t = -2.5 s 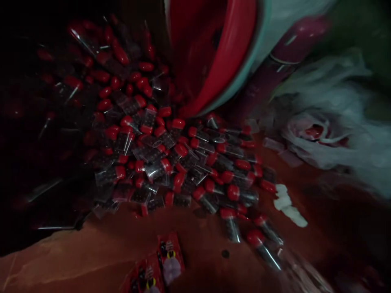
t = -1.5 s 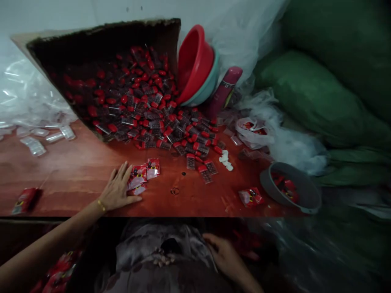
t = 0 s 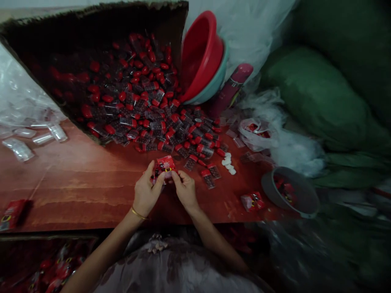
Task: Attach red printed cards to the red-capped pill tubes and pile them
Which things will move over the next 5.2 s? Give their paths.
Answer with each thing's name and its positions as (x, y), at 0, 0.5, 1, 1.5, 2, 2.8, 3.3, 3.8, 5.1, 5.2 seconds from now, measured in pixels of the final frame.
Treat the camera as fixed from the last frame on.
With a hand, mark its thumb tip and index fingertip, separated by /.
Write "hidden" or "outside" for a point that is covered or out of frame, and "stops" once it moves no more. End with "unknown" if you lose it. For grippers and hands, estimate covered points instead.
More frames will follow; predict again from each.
red printed card sleeve: (165, 167) (168, 168) (166, 170) (166, 168) (169, 169) (170, 172) (171, 173) (173, 165) (164, 168) (162, 168)
red-capped pill tube: (191, 163) (191, 163) (191, 163) (191, 163) (190, 164) (185, 192) (183, 188) (183, 178) (172, 177) (169, 178)
left hand: (164, 174)/(159, 163) (174, 177)/(173, 177) (169, 171)/(166, 174) (171, 172)/(168, 176) (166, 168)/(162, 172) (167, 171)/(167, 172) (178, 181)/(174, 175) unknown
right hand: (172, 171)/(168, 176) (176, 175)/(177, 186) (183, 165)/(194, 158) (175, 175)/(173, 173) (183, 164)/(197, 159) (184, 194)/(185, 202) (179, 190)/(181, 196) (179, 182)/(180, 187) (170, 184)/(168, 187) (168, 186)/(168, 189)

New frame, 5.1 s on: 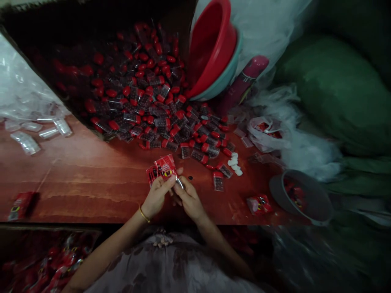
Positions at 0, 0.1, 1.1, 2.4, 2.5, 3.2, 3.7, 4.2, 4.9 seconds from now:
red printed card sleeve: (167, 168) (165, 168) (91, 166) (59, 167) stops
red-capped pill tube: (175, 177) (172, 178) (95, 165) (63, 165) stops
red printed card sleeve: hidden hidden (167, 163) (163, 161) (166, 162) (170, 170) (171, 171) (173, 174) (171, 170)
red-capped pill tube: (218, 181) (218, 181) (219, 178) (197, 169) (200, 170) (200, 170) (195, 182) (184, 185) (180, 177)
left hand: (174, 175)/(182, 174) (171, 173)/(179, 172) (84, 160)/(105, 156) (162, 163)/(162, 158) (165, 164)/(166, 158) (174, 169)/(169, 171) (171, 165)/(167, 171) (172, 170)/(172, 170) (184, 179)/(184, 185)
right hand: (173, 184)/(171, 186) (171, 185)/(170, 188) (211, 177)/(218, 173) (189, 175)/(190, 167) (178, 174)/(177, 167) (180, 173)/(179, 173) (201, 183)/(194, 181) (191, 183)/(184, 187) (187, 178)/(180, 181)

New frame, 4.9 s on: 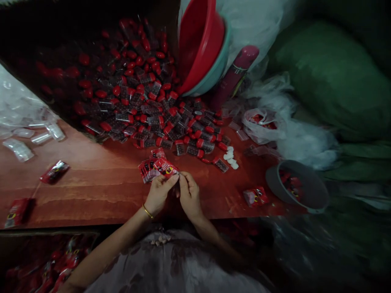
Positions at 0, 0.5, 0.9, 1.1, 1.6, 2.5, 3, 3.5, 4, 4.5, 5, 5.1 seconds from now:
red printed card sleeve: (165, 168) (158, 168) (100, 166) (59, 176) stops
red-capped pill tube: (173, 175) (165, 174) (104, 166) (62, 174) stops
red printed card sleeve: hidden hidden hidden hidden hidden hidden hidden (156, 164) (160, 162) (161, 168) (164, 172) (168, 172)
red-capped pill tube: (221, 164) (221, 164) (221, 164) (206, 164) (190, 174) (188, 176) (191, 176) (194, 168) (199, 167) (199, 167) (196, 167) (195, 170)
left hand: (178, 176)/(179, 182) (170, 174)/(170, 182) (106, 164)/(115, 164) (101, 159)/(112, 158) (184, 174)/(184, 162) (190, 175)/(188, 166) (193, 173)/(193, 167) (155, 171)/(156, 163) (155, 166)/(156, 160) (164, 175)/(163, 174) (170, 173)/(168, 172) (175, 177)/(174, 176)
right hand: (181, 176)/(175, 178) (167, 179)/(170, 181) (196, 163)/(197, 159) (209, 169)/(208, 160) (189, 177)/(188, 170) (184, 177)/(185, 174) (186, 176)/(187, 173) (191, 167)/(193, 159) (168, 173)/(169, 165) (170, 173)/(169, 183) (188, 171)/(194, 160) (191, 172)/(191, 163)

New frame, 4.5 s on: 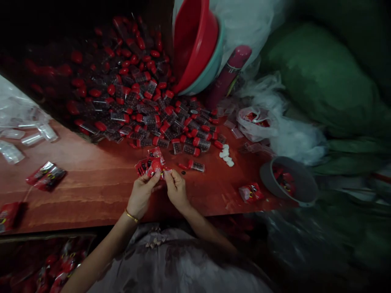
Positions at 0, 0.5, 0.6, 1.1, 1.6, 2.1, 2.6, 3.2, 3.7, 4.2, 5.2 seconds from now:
red printed card sleeve: (158, 167) (162, 171) (165, 171) (177, 163) (180, 165) (183, 164) (177, 164) (173, 166) (164, 170) (168, 173) (167, 177)
red-capped pill tube: (195, 165) (192, 165) (192, 168) (189, 177) (191, 187) (189, 188) (187, 188) (183, 192) (197, 179) (198, 185) (185, 199)
left hand: (161, 174)/(160, 173) (167, 172)/(165, 171) (172, 176)/(171, 175) (180, 161)/(177, 167) (183, 167)/(185, 168) (185, 167)/(186, 173) (178, 160)/(176, 167) (174, 164)/(171, 168) (166, 168)/(161, 177) (167, 170)/(165, 178) (171, 170)/(168, 177)
right hand: (167, 172)/(167, 182) (185, 169)/(191, 159) (188, 170)/(188, 162) (184, 179)/(180, 174) (203, 167)/(188, 170) (192, 168)/(188, 169) (190, 181)/(192, 173) (188, 196)/(184, 184) (189, 183)/(203, 176) (201, 183)/(197, 189) (188, 194)/(190, 210)

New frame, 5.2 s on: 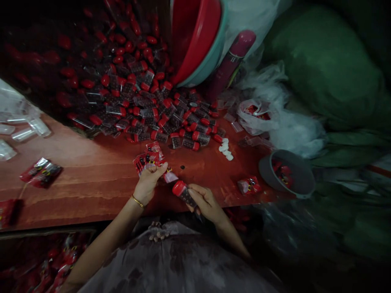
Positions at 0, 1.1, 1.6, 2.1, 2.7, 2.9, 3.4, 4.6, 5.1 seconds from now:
red printed card sleeve: (166, 172) (171, 170) (167, 167) (158, 165) (62, 172) stops
red-capped pill tube: (185, 194) (181, 187) (177, 182) (165, 171) (65, 169) stops
red printed card sleeve: hidden hidden hidden hidden (146, 162) (146, 162) (156, 155) (161, 163) (160, 165)
red-capped pill tube: (191, 144) (191, 144) (191, 144) (191, 144) (189, 146) (188, 160) (189, 157) (189, 176) (180, 180)
left hand: (170, 165)/(167, 172) (179, 177)/(175, 175) (178, 173)/(176, 176) (170, 172)/(169, 177) (98, 155)/(108, 155) (153, 165)/(154, 156) (156, 160)/(158, 154) (163, 160)/(161, 165) (169, 168)/(167, 167)
right hand: (188, 189)/(189, 204) (185, 181)/(185, 196) (181, 176)/(180, 188) (167, 173)/(173, 177) (184, 153)/(186, 148) (183, 166)/(184, 160) (163, 165)/(163, 159) (186, 179)/(184, 175) (176, 184)/(177, 185)

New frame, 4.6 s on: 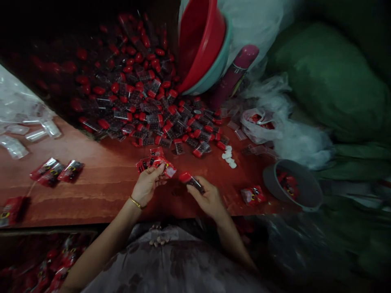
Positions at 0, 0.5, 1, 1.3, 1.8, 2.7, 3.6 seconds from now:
red printed card sleeve: (165, 168) (164, 170) (160, 168) (159, 166) (141, 167) (86, 162) (86, 162)
red-capped pill tube: (192, 181) (182, 185) (174, 178) (172, 176) (151, 166) (91, 162) (91, 162)
left hand: (166, 164)/(164, 170) (172, 173)/(170, 172) (175, 173)/(174, 171) (175, 173)/(178, 172) (149, 172)/(153, 174) (157, 166)/(160, 163) (166, 167)/(165, 170)
right hand: (188, 185)/(186, 181) (179, 189)/(179, 190) (172, 181)/(170, 182) (176, 182)/(171, 180) (158, 172)/(167, 162) (175, 176)/(171, 170) (169, 166)/(171, 177)

